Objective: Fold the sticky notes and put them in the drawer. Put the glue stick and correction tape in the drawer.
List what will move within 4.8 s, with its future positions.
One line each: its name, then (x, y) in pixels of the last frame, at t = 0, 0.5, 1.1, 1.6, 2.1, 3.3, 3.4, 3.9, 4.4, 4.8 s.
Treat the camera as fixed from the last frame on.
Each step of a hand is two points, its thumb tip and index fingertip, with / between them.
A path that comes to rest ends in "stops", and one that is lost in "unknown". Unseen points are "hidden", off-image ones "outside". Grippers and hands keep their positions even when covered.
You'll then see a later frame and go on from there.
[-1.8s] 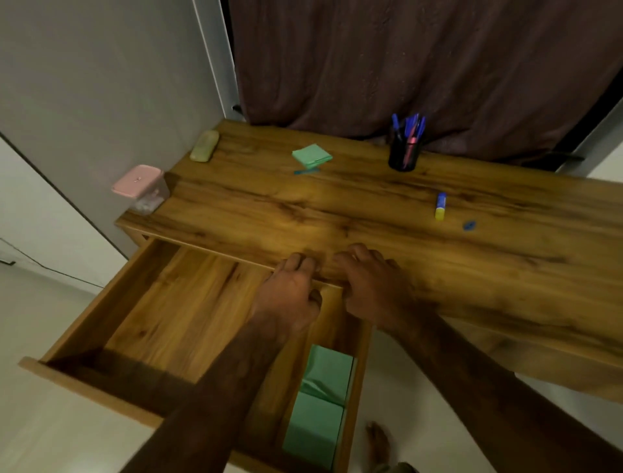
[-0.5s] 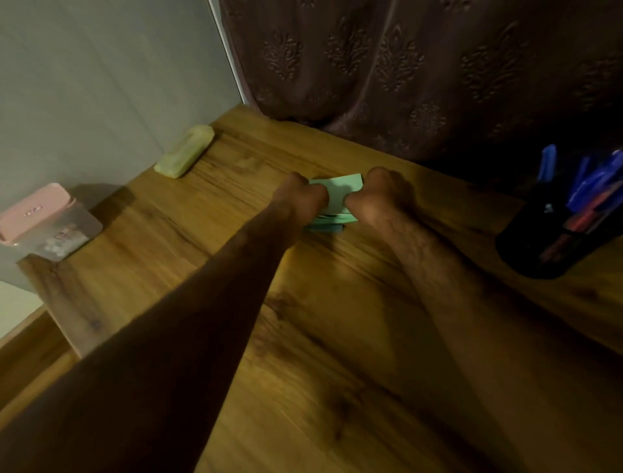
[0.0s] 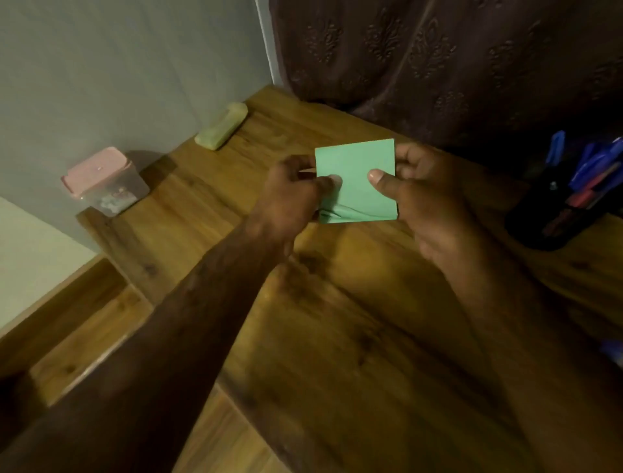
green folded sticky note: (356, 181) outside outside outside outside outside stops
blue and yellow glue stick: (613, 351) (613, 351) (613, 351) (613, 351) (613, 351) (613, 351) (613, 351) (613, 351) (495, 289) (425, 253)
left hand: (337, 180)/(329, 166) outside/(197, 391) outside outside outside outside/(219, 472) outside outside/(588, 437) (618, 419)/outside (595, 358)/(550, 321)
right hand: (370, 170)/(373, 152) (240, 411)/(223, 373) (261, 459)/(242, 428) (277, 458)/(255, 439) outside outside outside outside (614, 444)/outside (546, 384)/(550, 319)

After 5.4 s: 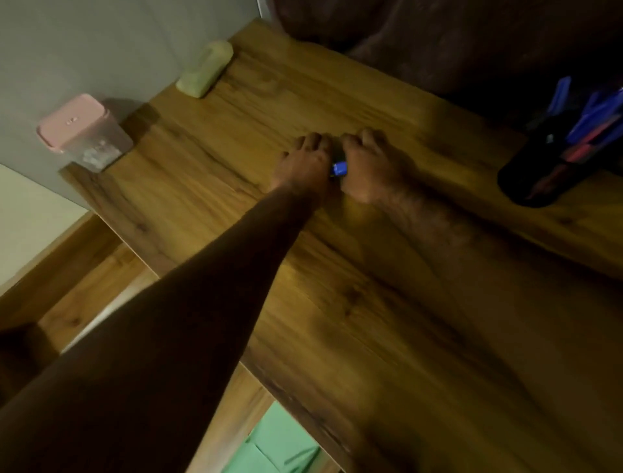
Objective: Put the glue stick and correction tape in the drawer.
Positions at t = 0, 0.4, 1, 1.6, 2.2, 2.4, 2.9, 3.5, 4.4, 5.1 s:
blue and yellow glue stick: (337, 170) (336, 188) (209, 402) outside outside outside (94, 425) (54, 352) (113, 322) (125, 322)
thin teal stick: hidden hidden (241, 349) (112, 465) (243, 466) outside (106, 429) (85, 332) (121, 306) (121, 306)
small blue sharpener: hidden hidden (284, 373) hidden hidden hidden hidden hidden (148, 284) (147, 282)
left hand: (334, 180)/(329, 136) (334, 193)/(331, 164) (238, 389)/(236, 378) outside outside outside (94, 439)/(119, 414) (62, 351)/(71, 344) (116, 300)/(124, 310) (102, 296)/(100, 303)
right hand: (346, 175)/(344, 141) (347, 188)/(342, 164) (236, 357)/(220, 354) (109, 460)/(102, 450) outside/(249, 452) outside/(251, 458) (152, 425)/(145, 415) (98, 340)/(101, 322) (159, 299)/(162, 279) (139, 287)/(150, 277)

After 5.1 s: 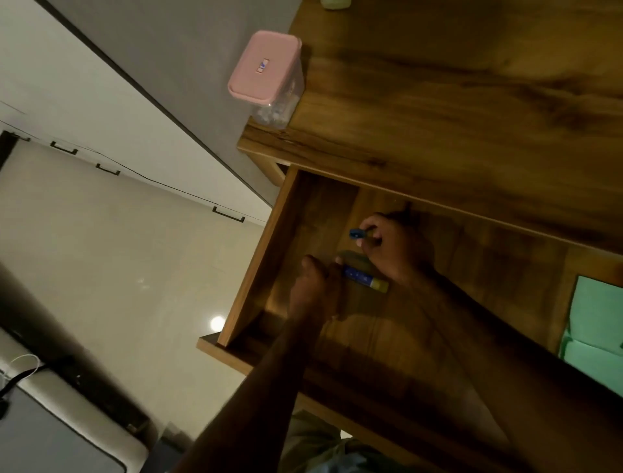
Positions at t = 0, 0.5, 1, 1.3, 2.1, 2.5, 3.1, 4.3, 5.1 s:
clear box with pink lid: (269, 77) (269, 77) (269, 77) (269, 77) (293, 237) (293, 299) (278, 320) hidden (256, 307)
pale yellow oblong case: (336, 4) (336, 4) (336, 4) (336, 4) (336, 4) (336, 4) (336, 4) outside (321, 220)
left hand: (339, 256)/(326, 267) (337, 270)/(324, 264) (303, 233)/(296, 222) (256, 136)/(243, 107) (261, 234)/(266, 222) (271, 291)/(273, 274) (267, 301)/(272, 268) outside (308, 267)/(306, 238)
right hand: (357, 240)/(360, 228) (356, 240)/(366, 220) (243, 78)/(284, 27) (251, 88)/(294, 38) (299, 269)/(307, 250) (300, 325)/(303, 310) (287, 323)/(297, 322) outside (311, 268)/(325, 257)

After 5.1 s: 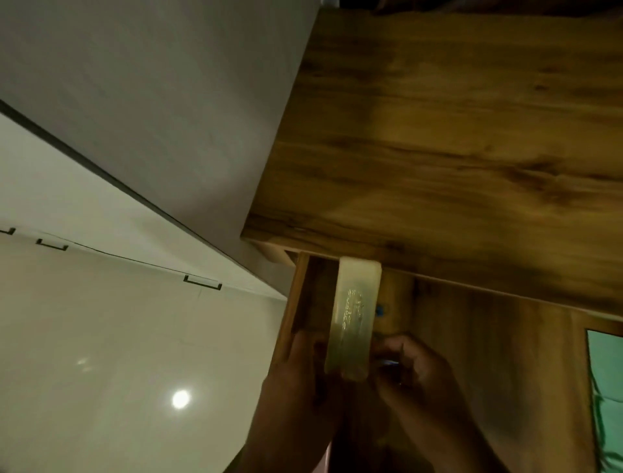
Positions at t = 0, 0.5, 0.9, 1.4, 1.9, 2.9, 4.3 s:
pale yellow oblong case: (353, 317) (332, 307) (329, 306) (327, 305) (322, 301) (318, 281) (318, 281)
left hand: (347, 374)/(340, 339) (356, 358)/(333, 343) (349, 355)/(328, 340) (338, 343)/(324, 341) (337, 340)/(325, 335) (401, 365)/(381, 306) outside
right hand: (352, 375)/(361, 356) (341, 347)/(345, 336) (340, 346)/(341, 337) (342, 341)/(336, 346) (335, 351)/(333, 346) (398, 385)/(396, 330) outside

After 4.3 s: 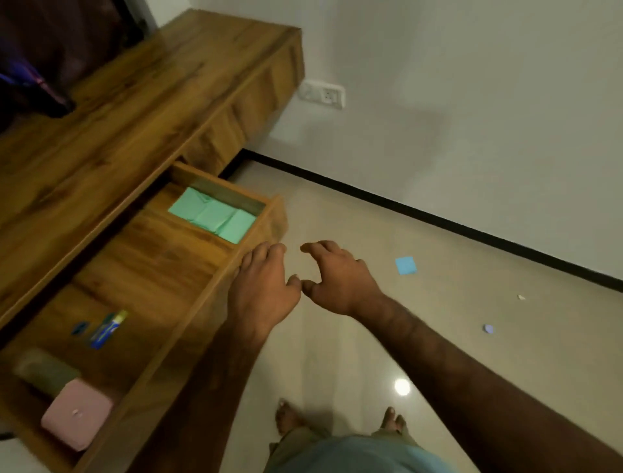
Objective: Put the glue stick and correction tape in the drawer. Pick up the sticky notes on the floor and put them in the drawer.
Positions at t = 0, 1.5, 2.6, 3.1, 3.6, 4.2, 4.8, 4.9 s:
blue folded sticky note: hidden (476, 360) (431, 362) (460, 366) (507, 360) (532, 307) (315, 257) (278, 259)
blue folded sticky note: hidden (521, 389) (487, 402) (493, 397) (540, 391) (585, 336) (363, 252) (322, 248)
left hand: (299, 272)/(284, 243) (475, 364)/(483, 352) (427, 367)/(435, 348) (459, 363)/(464, 355) (507, 358)/(512, 349) (540, 307)/(545, 293) (324, 251)/(304, 231) (282, 252)/(265, 236)
right hand: (300, 281)/(304, 243) (484, 379)/(494, 374) (476, 399)/(504, 405) (493, 397)/(496, 395) (534, 387)/(544, 387) (574, 323)/(583, 327) (351, 248)/(359, 245) (313, 248)/(322, 243)

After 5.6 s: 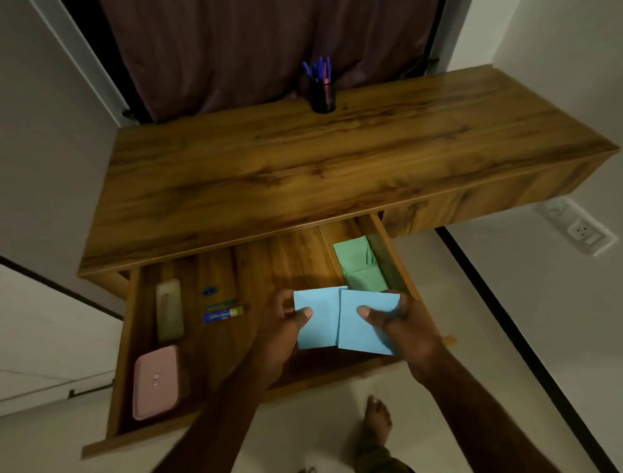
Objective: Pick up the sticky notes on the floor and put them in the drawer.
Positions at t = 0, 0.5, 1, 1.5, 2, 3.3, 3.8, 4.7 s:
blue folded sticky note: (318, 316) (318, 278) (321, 266) (321, 262) (320, 262) (320, 262) hidden hidden
blue folded sticky note: (369, 321) (367, 293) (348, 290) (330, 283) (326, 283) (420, 344) hidden hidden
left hand: (310, 306)/(302, 295) (311, 268)/(299, 264) (311, 257)/(299, 250) (321, 281)/(312, 261) (321, 289)/(313, 267) (575, 421)/(592, 401) outside outside
right hand: (358, 307)/(371, 300) (362, 292)/(367, 287) (353, 298)/(358, 291) (336, 289)/(345, 280) (330, 290)/(348, 269) (567, 444)/(578, 407) outside outside

